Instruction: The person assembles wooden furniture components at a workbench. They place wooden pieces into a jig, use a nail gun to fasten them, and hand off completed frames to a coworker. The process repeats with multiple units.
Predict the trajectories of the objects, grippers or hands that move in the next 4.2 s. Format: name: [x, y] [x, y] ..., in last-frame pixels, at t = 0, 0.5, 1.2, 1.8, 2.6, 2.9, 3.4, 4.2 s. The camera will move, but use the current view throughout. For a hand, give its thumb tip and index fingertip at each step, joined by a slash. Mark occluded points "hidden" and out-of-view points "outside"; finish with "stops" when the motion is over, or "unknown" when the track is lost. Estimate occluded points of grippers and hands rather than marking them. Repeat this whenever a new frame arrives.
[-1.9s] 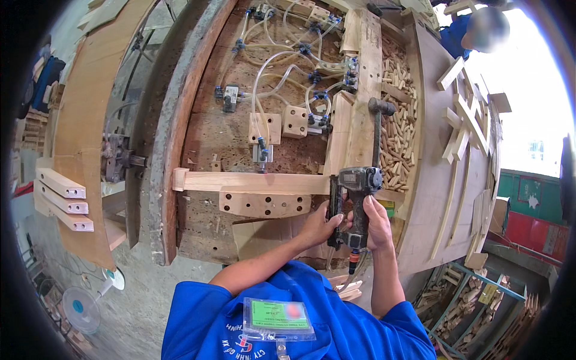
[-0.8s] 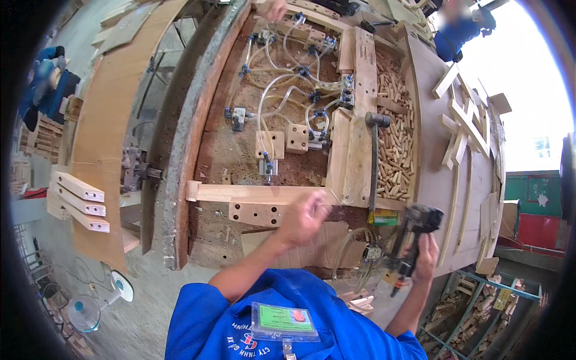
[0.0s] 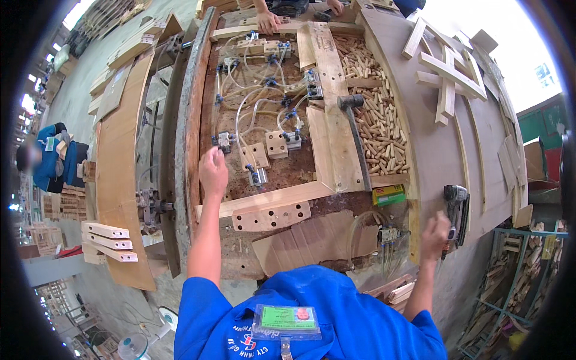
L-shaped wooden frame: [290, 194] [287, 194] [286, 193] [285, 192] [388, 121] [386, 92] [484, 96] [485, 89]
left hand: [221, 152]/[219, 150] [237, 189]/[233, 194] [244, 187]/[240, 191] [243, 184]/[237, 193] [329, 173]/[337, 184] [373, 175]/[381, 184] [304, 173]/[309, 175] [263, 184]/[266, 180]
right hand: [431, 219]/[441, 209] [397, 237]/[408, 228] [406, 227]/[409, 227] [404, 227]/[407, 227] [300, 236]/[313, 198] [344, 222]/[363, 207] [449, 159]/[451, 150] [470, 79]/[465, 78]

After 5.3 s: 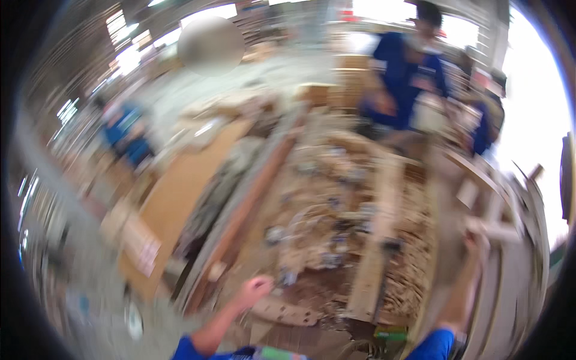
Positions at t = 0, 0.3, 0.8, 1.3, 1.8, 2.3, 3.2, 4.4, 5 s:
long drilled wooden piece: [132, 249] [132, 249] [140, 252] [137, 249] [233, 341] [266, 342] stops
short drilled wooden piece: [136, 241] [136, 241] [136, 241] [138, 244] [245, 338] [274, 338] stops
small wooden dowels: hidden hidden hidden hidden hidden hidden hidden [326, 349] [313, 350]
left hand: [269, 284]/[271, 283] [249, 298]/[250, 293] [127, 243]/[128, 234] [138, 247]/[143, 235] [245, 348]/[248, 329] [282, 351]/[289, 335] stops
right hand: [485, 228]/[478, 231] [444, 268]/[445, 268] [392, 309]/[400, 301] [362, 323]/[362, 323] [376, 335]/[381, 331] [388, 305]/[392, 299] [393, 296]/[398, 292] [322, 351]/[327, 352] [319, 350]/[321, 350]

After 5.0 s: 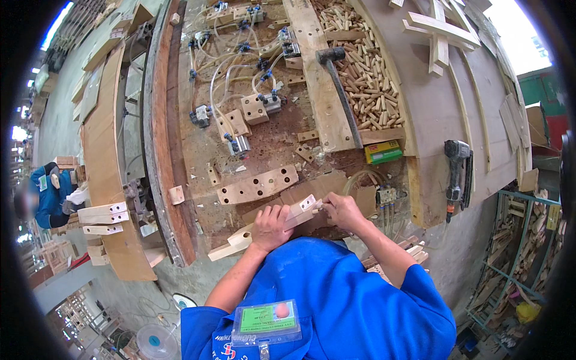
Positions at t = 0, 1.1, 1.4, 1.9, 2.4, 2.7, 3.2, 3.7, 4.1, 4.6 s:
long drilled wooden piece: [268, 233] [315, 170] [309, 173] [307, 174] [303, 179] [306, 171] [317, 166] [259, 186] [253, 174] [248, 163]
short drilled wooden piece: [274, 221] [288, 159] [245, 171] [231, 160] [250, 159] [257, 152] [253, 58] [303, 88] [302, 104] [300, 104]
small wooden dowels: [319, 209] [324, 165] [307, 157] [239, 199] hidden hidden hidden hidden hidden hidden
left hand: [291, 226]/[288, 207] [291, 222]/[272, 178] [256, 217]/[235, 164] [243, 246]/[186, 188] [254, 243]/[204, 183] [259, 237]/[212, 173] [259, 209]/[224, 176] [237, 218]/[232, 190] [227, 203]/[229, 176] [222, 187]/[228, 160]
right hand: [325, 205]/[326, 203] [288, 209]/[293, 170] [288, 210]/[296, 161] [307, 224]/[311, 174] [316, 230]/[326, 190] [319, 222]/[332, 183] [301, 133]/[325, 103] [304, 165]/[303, 162] [315, 188]/[314, 186] [306, 185]/[306, 182]

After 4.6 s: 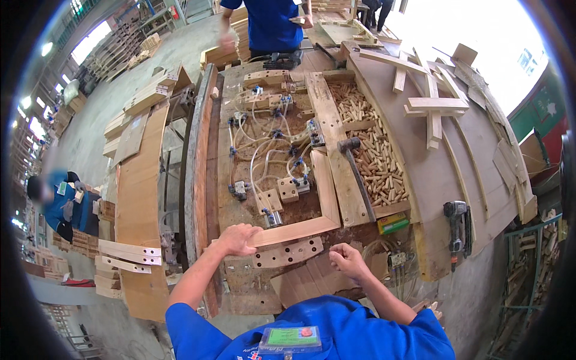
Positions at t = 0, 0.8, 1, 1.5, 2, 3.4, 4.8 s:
left hand: [256, 252]/[263, 231] [241, 255]/[250, 242] [242, 254]/[252, 242] [240, 216]/[238, 207] [241, 186]/[237, 188] [306, 286]/[303, 283] [311, 257]/[307, 257]
right hand: [330, 254]/[330, 252] [356, 215]/[369, 196] [339, 209]/[362, 180] [331, 210]/[356, 178] [331, 210]/[355, 178] [406, 250]/[417, 243] [409, 249]/[411, 250]

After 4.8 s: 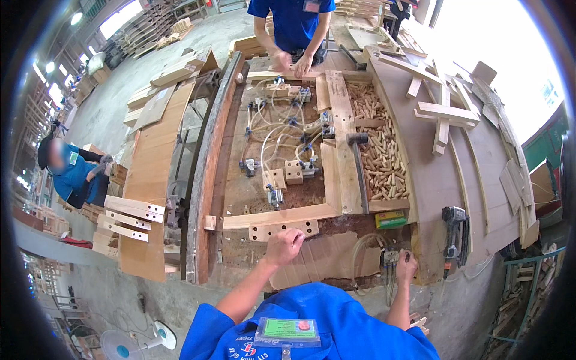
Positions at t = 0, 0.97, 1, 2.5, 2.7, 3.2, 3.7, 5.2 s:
pneumatic nail gun: [455, 235] [455, 235] [455, 235] [455, 235] [455, 235] [455, 235] [455, 235] [417, 231]
black rubber mallet: [359, 161] [359, 161] [359, 161] [342, 197] [368, 140] [372, 115] [352, 138] [354, 151]
left hand: [304, 237]/[301, 237] [312, 226]/[305, 227] [313, 226]/[305, 228] [314, 227]/[308, 228] [311, 228]/[304, 229] [312, 227]/[306, 229] [313, 226]/[306, 228] [342, 244]/[341, 241]
right hand: [403, 249]/[405, 250] [407, 250]/[408, 253] [407, 251]/[409, 253] [350, 214]/[355, 218] [352, 191]/[352, 198] [350, 161]/[350, 170] [354, 161]/[359, 163] [434, 216]/[424, 218]

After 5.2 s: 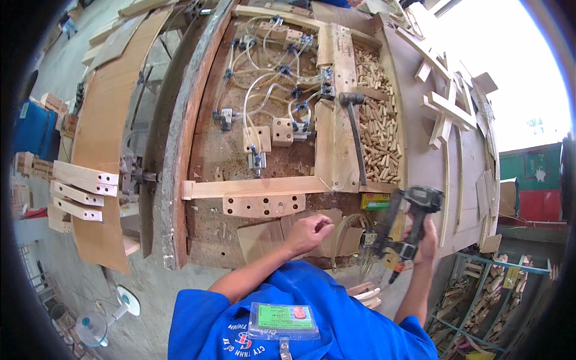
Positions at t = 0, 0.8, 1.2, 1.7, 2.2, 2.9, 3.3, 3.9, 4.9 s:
pneumatic nail gun: [409, 225] [335, 192] [335, 192] [333, 195] [334, 196] [438, 211] [441, 222] [438, 227] [438, 227]
left hand: [330, 225]/[326, 219] [332, 206]/[334, 202] [334, 205]/[336, 203] [332, 208]/[333, 205] [334, 208]/[334, 206] [275, 191]/[272, 187] [224, 117]/[214, 112] [235, 117]/[229, 112] [232, 153]/[227, 151]
right hand: [427, 213]/[415, 211] [354, 186]/[347, 187] [354, 187]/[346, 185] [352, 188]/[345, 188] [353, 188]/[346, 188] [433, 215]/[445, 208] [427, 217]/[443, 208] [362, 234]/[375, 225] [379, 237]/[388, 235]

